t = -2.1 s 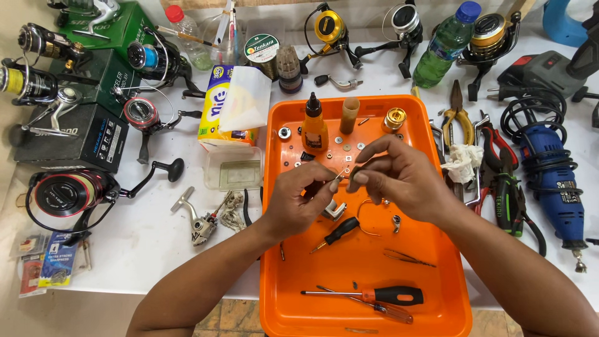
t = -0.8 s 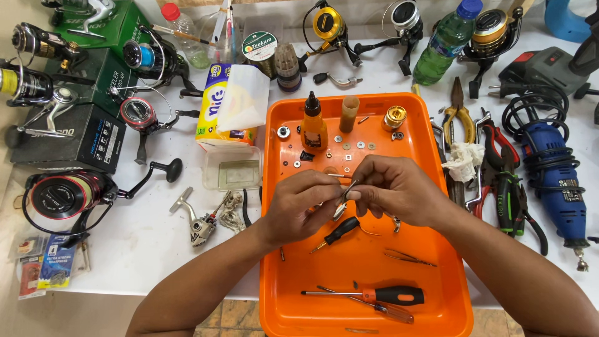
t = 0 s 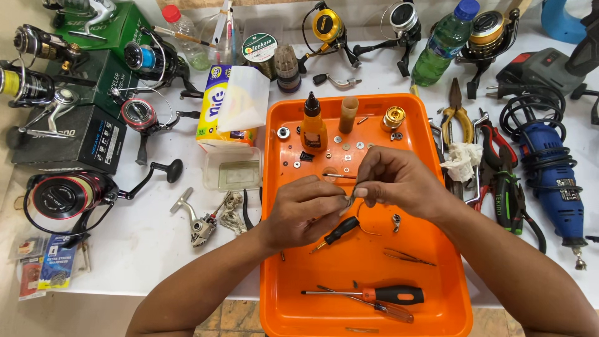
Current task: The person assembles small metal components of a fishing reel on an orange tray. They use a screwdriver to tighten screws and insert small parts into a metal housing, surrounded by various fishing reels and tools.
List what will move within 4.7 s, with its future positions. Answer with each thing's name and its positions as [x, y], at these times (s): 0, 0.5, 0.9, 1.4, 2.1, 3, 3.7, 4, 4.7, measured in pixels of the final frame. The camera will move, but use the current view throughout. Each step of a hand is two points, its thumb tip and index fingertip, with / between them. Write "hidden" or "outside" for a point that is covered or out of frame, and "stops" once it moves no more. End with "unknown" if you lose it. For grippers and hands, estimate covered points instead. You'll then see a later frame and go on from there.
small dark piece of sandpaper: [351, 199] [346, 203] [349, 205] [353, 214] [354, 207] [353, 211] [356, 210] [358, 207] [356, 215]
right hand: [358, 192]/[357, 179] [354, 201]/[356, 190] [355, 201]/[356, 193] [358, 213]/[359, 208] [358, 202]/[358, 202] [359, 208]/[360, 205] [361, 207]/[362, 205] [360, 201]/[362, 201] [361, 211]/[362, 211]

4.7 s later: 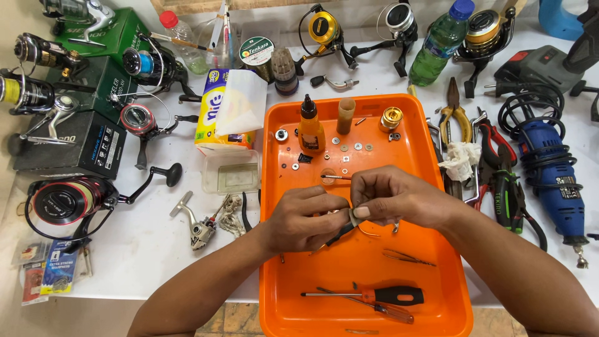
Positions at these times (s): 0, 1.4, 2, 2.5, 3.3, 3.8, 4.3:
small dark piece of sandpaper: [354, 217] [353, 216] [354, 216] [354, 219] [356, 225] [356, 222] [359, 187]
left hand: [343, 218]/[351, 221] [342, 217]/[351, 222] [341, 221]/[351, 226] [342, 222]/[353, 228] [341, 225]/[353, 231] [342, 221]/[351, 227] [329, 190]/[337, 194]
right hand: [358, 213]/[359, 213] [358, 213]/[359, 210] [357, 213]/[358, 207] [358, 216]/[357, 212] [359, 221]/[360, 216] [361, 219]/[361, 215] [365, 187]/[356, 186]

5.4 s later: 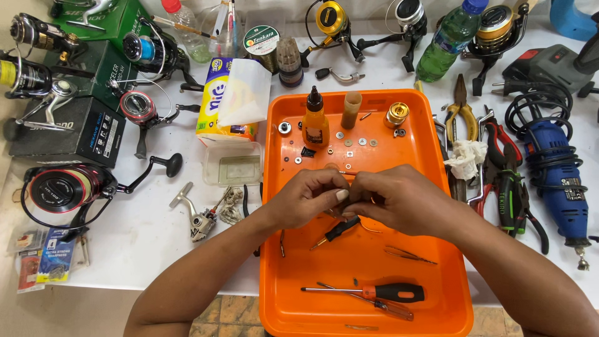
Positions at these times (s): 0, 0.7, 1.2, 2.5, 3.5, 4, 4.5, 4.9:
small dark piece of sandpaper: [344, 203] [348, 202] [345, 201] [353, 196] [356, 195] [356, 191] [357, 186] [364, 167]
right hand: [351, 207]/[352, 200] [357, 203]/[360, 193] [351, 202]/[353, 196] [354, 200]/[369, 180] [356, 201]/[366, 181] [348, 210]/[359, 186] [363, 194]/[367, 180] [374, 166]/[371, 161]

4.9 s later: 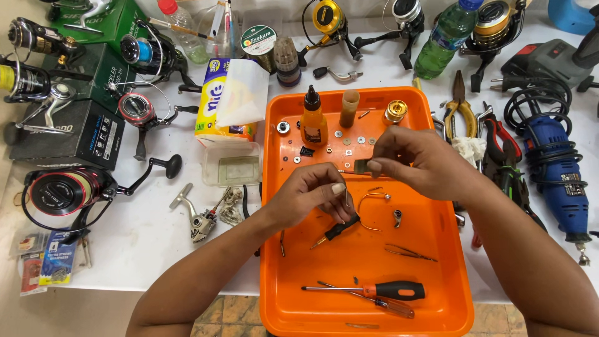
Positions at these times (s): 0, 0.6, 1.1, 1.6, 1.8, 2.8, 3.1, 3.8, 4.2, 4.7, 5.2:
small dark piece of sandpaper: [362, 166] [352, 193] [351, 175] [354, 176] [355, 181] [357, 188] [362, 198] [356, 206] [361, 206] [355, 201] [358, 196]
left hand: [343, 187]/[346, 192] [341, 183]/[341, 184] [345, 185]/[350, 175] [348, 192]/[354, 178] [352, 194]/[358, 180] [348, 193]/[353, 189] [350, 202]/[356, 200] [354, 205]/[357, 206] [351, 204]/[354, 206] [350, 202]/[355, 208] [352, 196]/[359, 194]
right hand: [372, 164]/[369, 160] [355, 188]/[353, 180] [351, 181]/[354, 174] [353, 183]/[352, 175] [354, 187]/[352, 182] [361, 193]/[357, 180] [363, 193]/[359, 186] [362, 207]/[360, 202] [368, 200]/[367, 200] [359, 200]/[356, 193] [357, 188]/[358, 187]

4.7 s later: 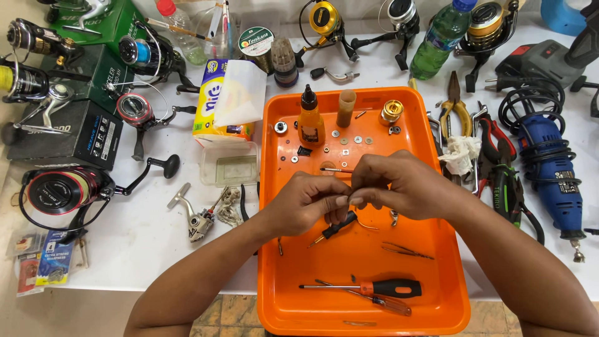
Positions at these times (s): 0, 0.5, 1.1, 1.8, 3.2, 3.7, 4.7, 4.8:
small dark piece of sandpaper: [352, 198] [354, 194] [356, 188] [359, 182] hidden hidden hidden hidden
left hand: [347, 200]/[352, 206] [348, 194]/[355, 192] [345, 193]/[352, 192] [344, 190]/[351, 194] [343, 197]/[339, 208] [343, 198]/[338, 206] [340, 185]/[338, 199] [343, 187]/[339, 200]
right hand: [355, 198]/[353, 190] [354, 186]/[354, 185] [360, 186]/[357, 189] [363, 184]/[356, 179] [350, 200]/[359, 199] [354, 194]/[360, 199] [352, 187]/[351, 179] [351, 190]/[350, 184]

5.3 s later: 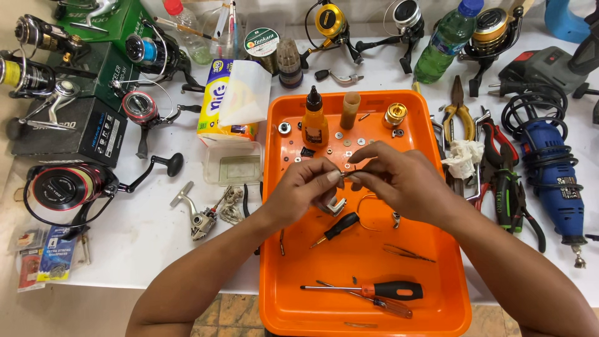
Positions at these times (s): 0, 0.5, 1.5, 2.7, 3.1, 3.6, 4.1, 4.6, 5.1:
small thin metal reel part: [343, 174] [347, 183] [352, 189] [348, 182] [350, 182] [354, 191] [354, 192] [351, 194] [349, 183]
small dark piece of sandpaper: [348, 174] [352, 180] [355, 186] [357, 177] [360, 179] [358, 187] [361, 188] [355, 191] [357, 180]
left hand: [337, 175]/[342, 186] [345, 182]/[344, 197] [348, 187]/[346, 199] [342, 184]/[344, 202] [344, 184]/[344, 203] [349, 194]/[347, 201] [347, 193]/[345, 201] [346, 188]/[347, 204] [342, 182]/[343, 199]
right hand: [359, 178]/[350, 162] [357, 183]/[355, 177] [359, 188]/[358, 184] [361, 181]/[356, 176] [363, 178]/[358, 179] [360, 187]/[368, 188] [364, 188]/[370, 191] [358, 190]/[364, 188] [361, 179]/[361, 181]

